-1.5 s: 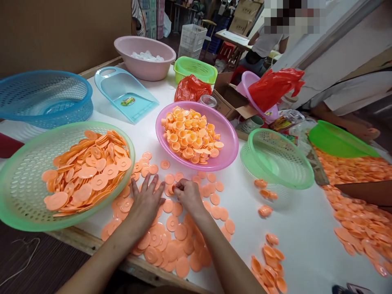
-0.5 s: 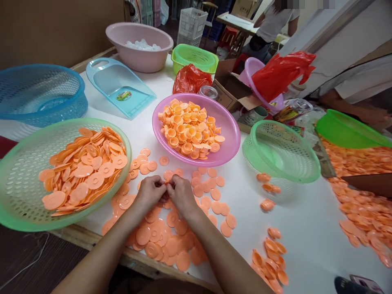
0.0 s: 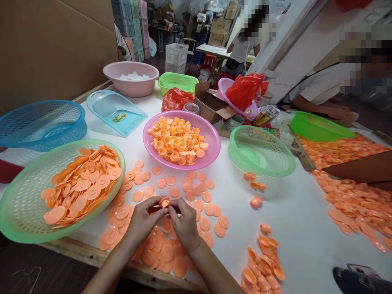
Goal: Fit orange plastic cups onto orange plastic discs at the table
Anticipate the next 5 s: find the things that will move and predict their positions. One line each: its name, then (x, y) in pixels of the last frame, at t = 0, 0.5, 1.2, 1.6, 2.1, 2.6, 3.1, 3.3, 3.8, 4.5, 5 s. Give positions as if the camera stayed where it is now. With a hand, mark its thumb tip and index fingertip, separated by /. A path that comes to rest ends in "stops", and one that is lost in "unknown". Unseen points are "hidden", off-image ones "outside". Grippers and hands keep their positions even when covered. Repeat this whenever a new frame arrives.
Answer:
orange plastic cup: (165, 203) (167, 150) hidden hidden hidden hidden hidden hidden hidden hidden hidden
orange plastic disc: (164, 203) (163, 152) hidden hidden hidden hidden hidden hidden hidden hidden hidden
orange plastic cup: (255, 203) (255, 203) (242, 197) (171, 179) (169, 179) (168, 179) (196, 159) hidden hidden hidden hidden
orange plastic cup: (249, 176) (249, 176) (249, 176) (249, 176) (249, 176) (249, 176) (249, 176) (249, 176) (233, 178) (170, 183) (171, 184)
left hand: (167, 208)/(168, 198) (174, 154)/(168, 149) (164, 186)/(166, 183) (171, 181)/(171, 178) (169, 181)/(169, 180) (169, 175)/(172, 178) (154, 174)/(159, 173) (165, 181)/(167, 181) (169, 186)/(171, 179) (166, 183)/(171, 180) (168, 181)/(171, 182)
right hand: (170, 205)/(167, 206) (216, 200)/(210, 195) (239, 198)/(240, 199) (175, 178)/(171, 180) (172, 179)/(169, 184) (170, 181)/(166, 181) (197, 167)/(192, 165) (228, 167)/(223, 164) (232, 178)/(232, 181) (173, 184)/(169, 189) (173, 186)/(169, 189)

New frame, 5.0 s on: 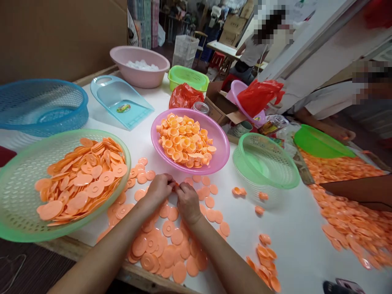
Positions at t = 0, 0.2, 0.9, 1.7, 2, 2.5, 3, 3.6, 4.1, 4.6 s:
orange plastic cup: (175, 186) (192, 181) hidden hidden hidden hidden hidden hidden hidden hidden
orange plastic disc: (174, 188) (190, 183) hidden hidden hidden hidden hidden hidden hidden hidden
orange plastic cup: (265, 239) (265, 239) (265, 239) (258, 239) (253, 234) (212, 209) (167, 190) (165, 187) (190, 146) hidden
orange plastic cup: (236, 192) (236, 192) (236, 192) (236, 192) (236, 192) (236, 192) (236, 192) (236, 192) (237, 192) (197, 193)
orange plastic disc: hidden hidden hidden hidden hidden hidden (163, 195) (164, 189) (190, 146) hidden
left hand: (173, 183)/(176, 184) (149, 190)/(155, 187) (167, 189)/(161, 171) (174, 234)/(181, 205) (168, 238)/(173, 207) (170, 212)/(170, 191) (166, 218)/(169, 197) (164, 188)/(165, 191) (188, 151)/(184, 144) (164, 194)/(165, 196)
right hand: (178, 189)/(173, 191) (197, 187)/(190, 184) (239, 224)/(237, 213) (256, 236)/(256, 229) (253, 237)/(253, 231) (214, 209)/(209, 200) (169, 187)/(168, 190) (168, 187)/(166, 190) (243, 188)/(238, 184) (201, 190)/(200, 193)

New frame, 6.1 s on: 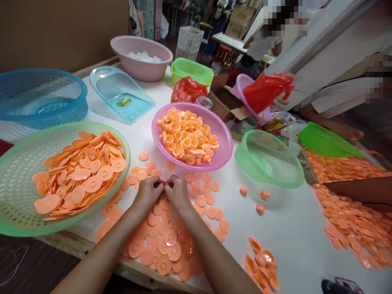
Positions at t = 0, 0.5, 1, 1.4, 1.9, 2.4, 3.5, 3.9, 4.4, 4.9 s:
orange plastic cup: (244, 191) (245, 191) (203, 191) (169, 189) (167, 186) hidden hidden hidden hidden hidden
orange plastic cup: (260, 209) (260, 209) (260, 209) (260, 209) (260, 209) (260, 209) (172, 202) (173, 201) (182, 180) hidden
orange plastic disc: hidden hidden hidden hidden hidden (172, 193) (173, 207) (173, 205) (183, 188) hidden
left hand: (161, 184)/(162, 188) (186, 138)/(182, 131) (166, 194)/(168, 191) (166, 191)/(167, 191) (166, 187)/(168, 189) (172, 189)/(171, 191) (169, 207)/(172, 205) (170, 201)/(174, 204) (168, 200)/(171, 201) (173, 201)/(173, 198)
right hand: (165, 183)/(162, 185) (253, 184)/(249, 186) (209, 191)/(203, 184) (174, 189)/(171, 189) (172, 188)/(168, 190) (183, 192)/(179, 186) (179, 204)/(175, 208) (176, 206)/(171, 212) (191, 189)/(185, 192) (265, 231)/(259, 229)

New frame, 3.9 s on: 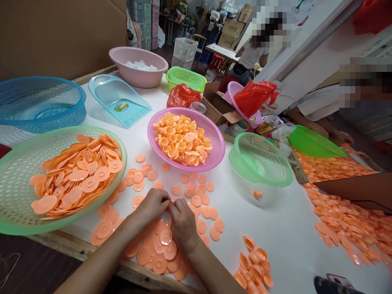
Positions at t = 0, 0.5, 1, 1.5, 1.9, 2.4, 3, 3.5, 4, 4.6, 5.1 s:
orange plastic cup: (170, 203) (179, 181) hidden hidden hidden hidden hidden hidden hidden hidden hidden
orange plastic cup: hidden hidden hidden (191, 206) (173, 202) (168, 205) (165, 209) (178, 208) (182, 223) (187, 225) hidden
orange plastic disc: (169, 204) (179, 187) hidden hidden hidden hidden hidden hidden hidden hidden hidden
orange plastic disc: hidden hidden (169, 201) (171, 204) (169, 206) (166, 206) (165, 211) (176, 211) (182, 225) (187, 227) hidden
left hand: (167, 201)/(170, 204) (164, 199)/(167, 201) (169, 201)/(170, 198) (166, 206)/(170, 199) (160, 210)/(168, 206) (165, 202)/(168, 202) (172, 207)/(163, 209) (176, 209)/(175, 205) (180, 228)/(186, 212) (185, 231)/(190, 219) (213, 158)/(204, 139)
right hand: (172, 206)/(168, 211) (186, 187)/(180, 191) (258, 229)/(253, 227) (197, 207)/(196, 210) (178, 202)/(177, 204) (174, 204)/(173, 207) (169, 205)/(167, 207) (181, 218)/(182, 205) (185, 228)/(182, 217) (185, 232)/(184, 224) (232, 198)/(230, 191)

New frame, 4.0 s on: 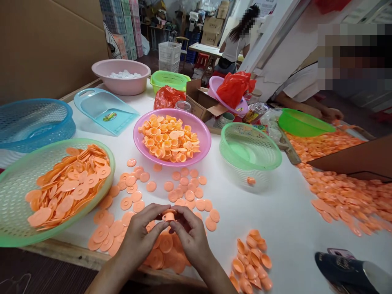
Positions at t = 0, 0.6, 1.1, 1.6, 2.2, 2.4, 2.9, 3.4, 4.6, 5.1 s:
orange plastic cup: (251, 181) (251, 181) (251, 181) (239, 182) (171, 201) (170, 203) (167, 206) (160, 208) (161, 213) (163, 215)
orange plastic disc: hidden hidden hidden hidden (155, 204) (153, 205) (159, 211) (157, 211) (161, 215) (162, 217)
left hand: (167, 221)/(172, 206) (173, 224)/(178, 212) (190, 151)/(181, 135) (144, 224)/(152, 212) (149, 205)/(153, 202) (146, 211)/(148, 213) (155, 204)/(159, 206) (152, 213)/(156, 208) (156, 213)/(158, 218) (155, 215)/(158, 218)
right hand: (172, 220)/(168, 210) (176, 225)/(172, 218) (220, 188)/(218, 182) (238, 178)/(240, 182) (174, 203)/(171, 205) (173, 204)/(171, 206) (171, 207)/(167, 209) (163, 212)/(160, 219) (165, 215)/(162, 212) (167, 213)/(167, 216)

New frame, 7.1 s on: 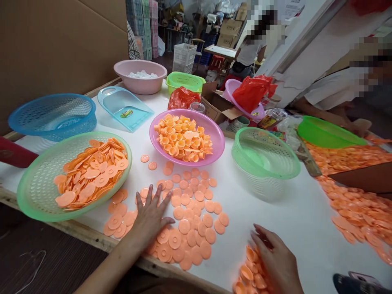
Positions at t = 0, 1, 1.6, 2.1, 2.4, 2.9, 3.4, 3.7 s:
orange plastic cup: hidden (242, 243) (175, 195) (167, 194) (168, 190) (169, 194) hidden hidden
left hand: (169, 214)/(171, 192) (157, 220)/(159, 207) (162, 201)/(165, 199) (161, 196)/(164, 202) (164, 193)/(165, 196) (160, 184)/(162, 188) (163, 194)/(163, 194) (158, 200)/(161, 194)
right hand: (254, 232)/(253, 226) (252, 243)/(250, 247) (177, 194)/(177, 197) (173, 193)/(170, 195) (174, 192)/(170, 195) (175, 189)/(173, 193) (255, 217)/(250, 218) (242, 243)/(239, 244)

